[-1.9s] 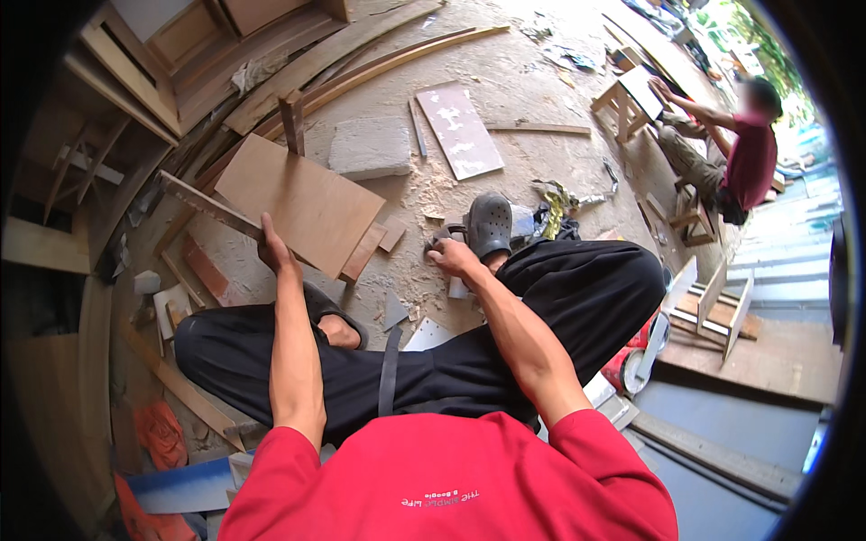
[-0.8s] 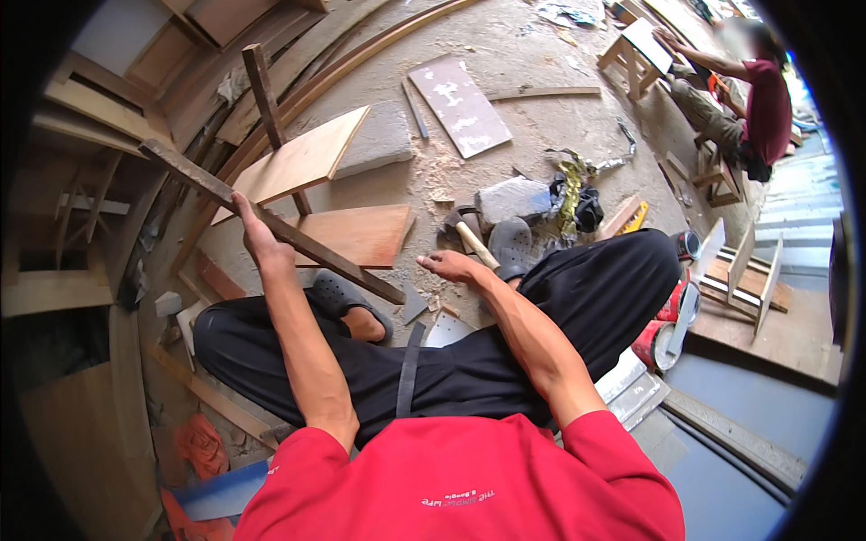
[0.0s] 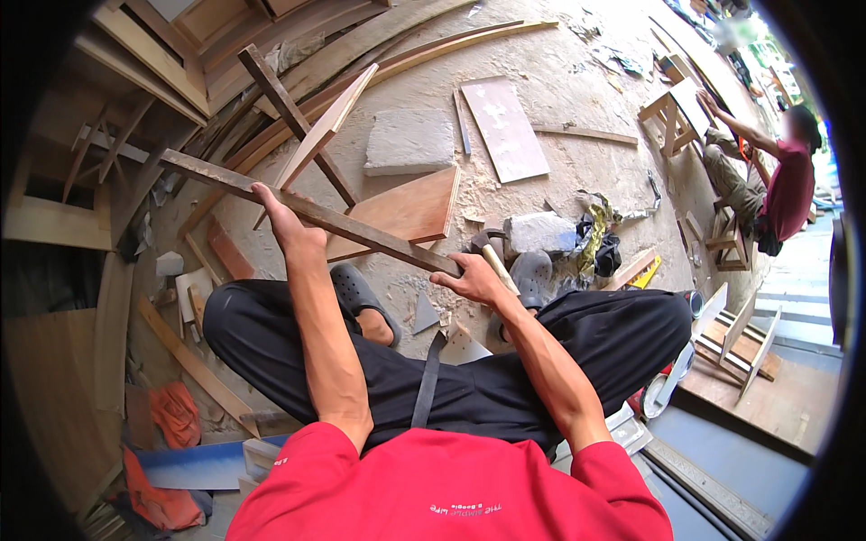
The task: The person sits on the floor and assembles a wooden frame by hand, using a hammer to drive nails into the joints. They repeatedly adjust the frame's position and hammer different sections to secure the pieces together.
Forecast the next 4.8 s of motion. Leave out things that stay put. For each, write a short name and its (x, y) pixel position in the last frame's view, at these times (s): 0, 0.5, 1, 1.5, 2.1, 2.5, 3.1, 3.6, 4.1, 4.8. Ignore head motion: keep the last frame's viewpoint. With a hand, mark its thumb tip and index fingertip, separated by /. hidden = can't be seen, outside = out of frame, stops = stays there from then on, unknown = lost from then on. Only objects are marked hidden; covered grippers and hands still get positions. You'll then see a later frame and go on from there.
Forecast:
wooden frame with two shelves: (332, 189) (331, 194) (353, 190) (342, 197) (354, 211) (363, 221) (372, 224) (367, 239) (376, 235) (373, 230)
left hand: (252, 185)/(286, 188) (248, 184)/(282, 170) (287, 182)/(313, 182) (317, 254)/(302, 271) (351, 279)/(349, 283) (347, 284)/(353, 289) (290, 229)/(303, 230) (330, 244)/(320, 249) (338, 255)/(338, 254) (333, 240)/(348, 252)
right hand: (432, 278)/(446, 268) (431, 260)/(457, 257) (451, 223)/(477, 238) (437, 210)/(447, 231) (440, 214)/(466, 214) (446, 230)/(474, 222) (454, 262)/(480, 256) (437, 272)/(463, 270) (439, 274)/(460, 272) (443, 238)/(469, 244)

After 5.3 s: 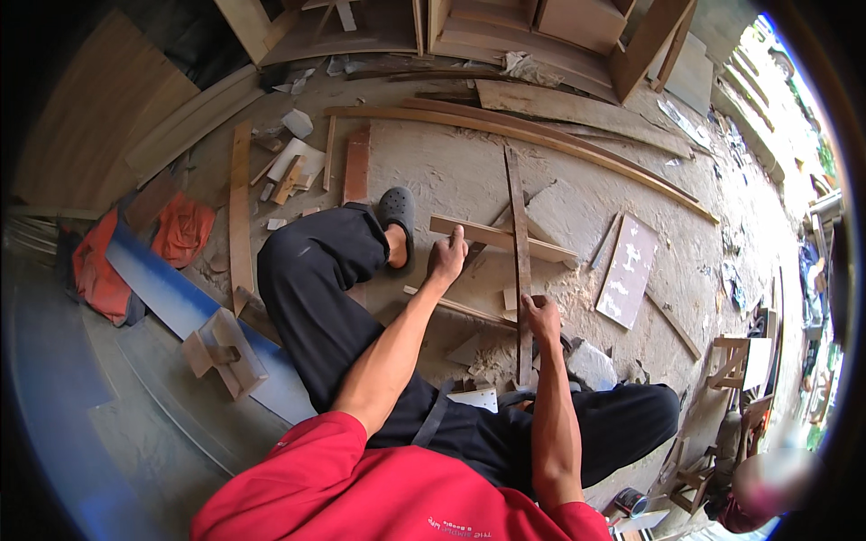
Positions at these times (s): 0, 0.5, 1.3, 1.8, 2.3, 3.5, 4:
left hand: (460, 227)/(464, 256) (477, 222)/(478, 246) (520, 236)/(525, 245) (444, 221)/(447, 239) (425, 222)/(434, 246) (524, 247)/(527, 245) (519, 270)/(522, 269)
right hand: (525, 294)/(530, 301) (541, 287)/(537, 292) (544, 308)/(547, 306) (490, 240)/(494, 239) (498, 245)/(505, 245) (583, 299)/(590, 303) (569, 365)/(570, 373)

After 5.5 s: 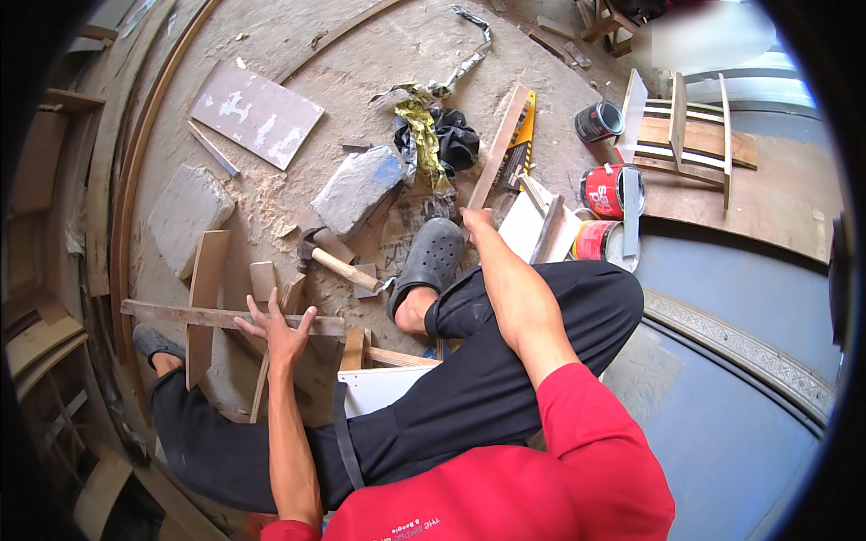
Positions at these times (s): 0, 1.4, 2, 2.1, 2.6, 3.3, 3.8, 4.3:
wooden frame with two shelves: (230, 325) (230, 325) (230, 325) (230, 325) (230, 325) (243, 307) (249, 303) (214, 338)
orange-brown wooden strip: (497, 151) (331, 217) (233, 213) (212, 230) (263, 256) (270, 273) (267, 280) (255, 307)
left hand: (315, 314)/(273, 292) (287, 305)/(276, 283) (217, 353)/(223, 346) (217, 358)/(222, 350) (246, 324)/(245, 321) (190, 369)/(218, 370) (199, 359)/(205, 352) (183, 391)/(184, 386)
right hand: (460, 213)/(482, 214) (402, 172)/(413, 157) (285, 168)/(292, 145) (271, 182)/(282, 160) (337, 237)/(361, 217) (344, 263)/(357, 241) (325, 274)/(349, 259) (301, 293)/(313, 278)

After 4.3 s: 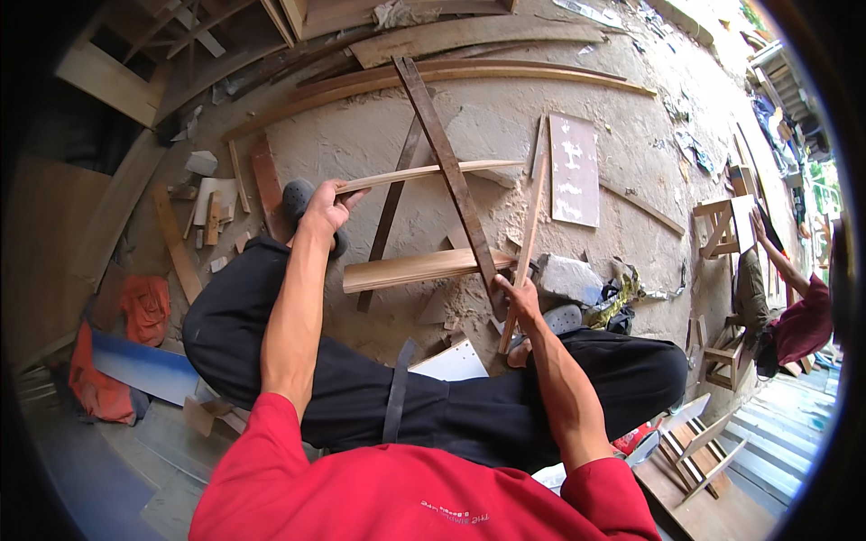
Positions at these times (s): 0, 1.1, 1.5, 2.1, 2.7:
orange-brown wooden strip: (525, 254) (482, 137) (454, 181) (452, 282) (448, 287)
left hand: (344, 182)/(350, 182) (365, 266)/(372, 261) (361, 274)/(364, 284) (380, 276)/(368, 253) (369, 275)/(366, 251)
right hand: (497, 277)/(505, 281) (499, 188)/(519, 173) (492, 225)/(511, 212) (495, 317)/(513, 302) (500, 317)/(514, 304)

